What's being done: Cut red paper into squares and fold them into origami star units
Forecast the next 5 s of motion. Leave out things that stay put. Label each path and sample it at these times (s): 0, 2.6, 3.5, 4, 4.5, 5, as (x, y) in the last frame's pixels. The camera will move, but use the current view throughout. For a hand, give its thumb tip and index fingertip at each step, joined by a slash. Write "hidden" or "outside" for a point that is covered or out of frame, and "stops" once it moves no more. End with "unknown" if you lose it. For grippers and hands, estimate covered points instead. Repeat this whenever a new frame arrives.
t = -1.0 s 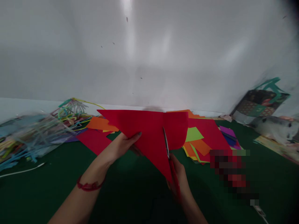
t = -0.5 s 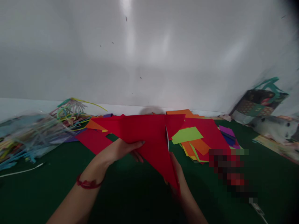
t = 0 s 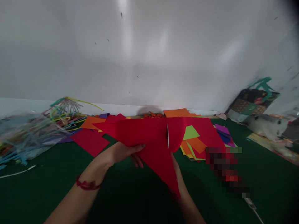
red paper sheet: (149, 141) (151, 145) (151, 145) (150, 143) (148, 134) (151, 141)
red and yellow scissors: hidden (171, 147) (171, 148) (173, 151) (175, 154) (176, 156)
red paper offcut strip: (177, 133) (179, 134) (178, 135) (186, 168) (186, 168) (191, 151)
left hand: (148, 146)/(146, 158) (146, 146)/(146, 155) (146, 146)/(147, 155) (145, 145)/(145, 152) (141, 135)/(141, 137) (146, 143)/(143, 146)

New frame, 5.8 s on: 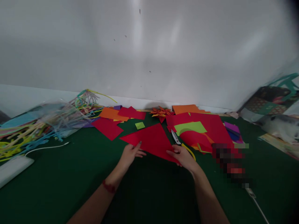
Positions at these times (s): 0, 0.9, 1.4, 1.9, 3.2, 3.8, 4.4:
red paper sheet: (153, 142) (155, 141) (156, 145) (155, 148) (160, 155) (156, 159) (150, 155)
left hand: (143, 142)/(142, 145) (133, 139)/(132, 138) (128, 137)/(129, 134) (152, 159)/(153, 149) (157, 161)/(154, 144) (151, 153)/(148, 142) (135, 145)/(136, 132)
right hand: (168, 151)/(173, 155) (170, 150)/(169, 152) (169, 150)/(170, 153) (173, 151)/(172, 145) (164, 147)/(167, 152) (160, 149)/(159, 153) (168, 148)/(171, 154)

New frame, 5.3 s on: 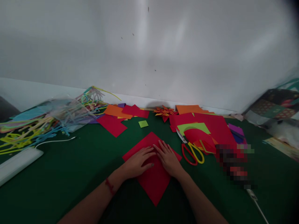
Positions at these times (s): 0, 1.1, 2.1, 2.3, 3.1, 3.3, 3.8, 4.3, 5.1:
red paper sheet: (153, 167) (153, 153) (154, 153) (155, 149) (152, 152) (151, 152) (151, 157) (163, 153) (161, 139)
left hand: (152, 166)/(157, 155) (134, 161)/(137, 161) (140, 176)/(147, 164) (138, 171)/(144, 157) (137, 146)/(138, 141) (143, 147)/(142, 140) (144, 149)/(142, 150) (155, 149)/(154, 155) (155, 118)/(156, 120)
right hand: (159, 154)/(154, 145) (175, 154)/(169, 152) (174, 159)/(171, 161) (175, 157)/(174, 159) (169, 149)/(171, 154) (169, 147)/(172, 153) (170, 147)/(171, 147) (172, 137)/(171, 135) (171, 119)/(169, 118)

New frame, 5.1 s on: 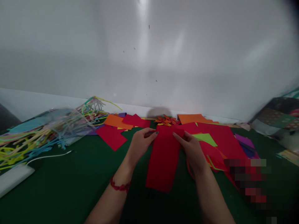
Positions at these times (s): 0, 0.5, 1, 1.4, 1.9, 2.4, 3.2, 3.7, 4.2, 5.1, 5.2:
red paper sheet: (165, 157) (165, 161) (166, 159) (166, 160) (167, 162) (167, 162) (160, 165) (166, 172) (166, 170) stops
right hand: (175, 133)/(172, 132) (175, 137)/(171, 132) (177, 137)/(174, 132) (177, 137)/(174, 133) (178, 138)/(175, 133) (179, 138)/(176, 134) (179, 137)/(178, 135) (183, 135)/(179, 134) (185, 134)/(186, 144) (180, 136)/(190, 147) (180, 136)/(191, 147)

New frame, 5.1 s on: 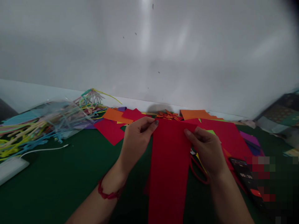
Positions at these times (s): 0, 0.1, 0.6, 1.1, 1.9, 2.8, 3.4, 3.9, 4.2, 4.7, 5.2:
red paper sheet: (171, 168) (171, 168) (169, 167) (165, 158) (167, 166) (162, 149) (157, 140) (152, 134) (150, 133) (151, 135) (161, 159)
left hand: (158, 123)/(158, 124) (157, 123)/(158, 123) (153, 121)/(154, 123) (156, 123)/(157, 126) (155, 123)/(156, 125) (142, 117)/(143, 118) (137, 115)/(137, 116) (132, 114)/(131, 113) (128, 113)/(127, 112) (130, 114)/(131, 114) (152, 122)/(153, 123)
right hand: (185, 131)/(196, 144) (185, 131)/(197, 144) (182, 134)/(181, 142) (181, 133)/(181, 134) (181, 133)/(181, 141) (170, 138)/(173, 145) (168, 137)/(168, 139) (166, 139)/(166, 141) (165, 140)/(165, 143) (168, 149)/(172, 151) (184, 132)/(179, 137)

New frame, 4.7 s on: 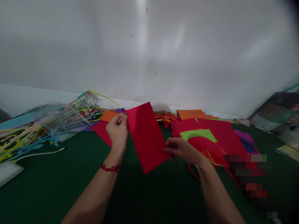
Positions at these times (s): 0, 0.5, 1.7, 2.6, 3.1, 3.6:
red paper sheet: (148, 136) (158, 159) (163, 159) (177, 122) (166, 130) (172, 165)
left hand: (127, 116)/(127, 116) (148, 123)/(149, 124) (147, 121)/(148, 122) (152, 126)/(153, 123) (149, 134)/(148, 132) unknown
right hand: (164, 149)/(168, 151) (179, 132)/(175, 137) (168, 139)/(170, 148) (181, 127)/(181, 135) (191, 125)/(188, 121) (166, 140)/(166, 145)

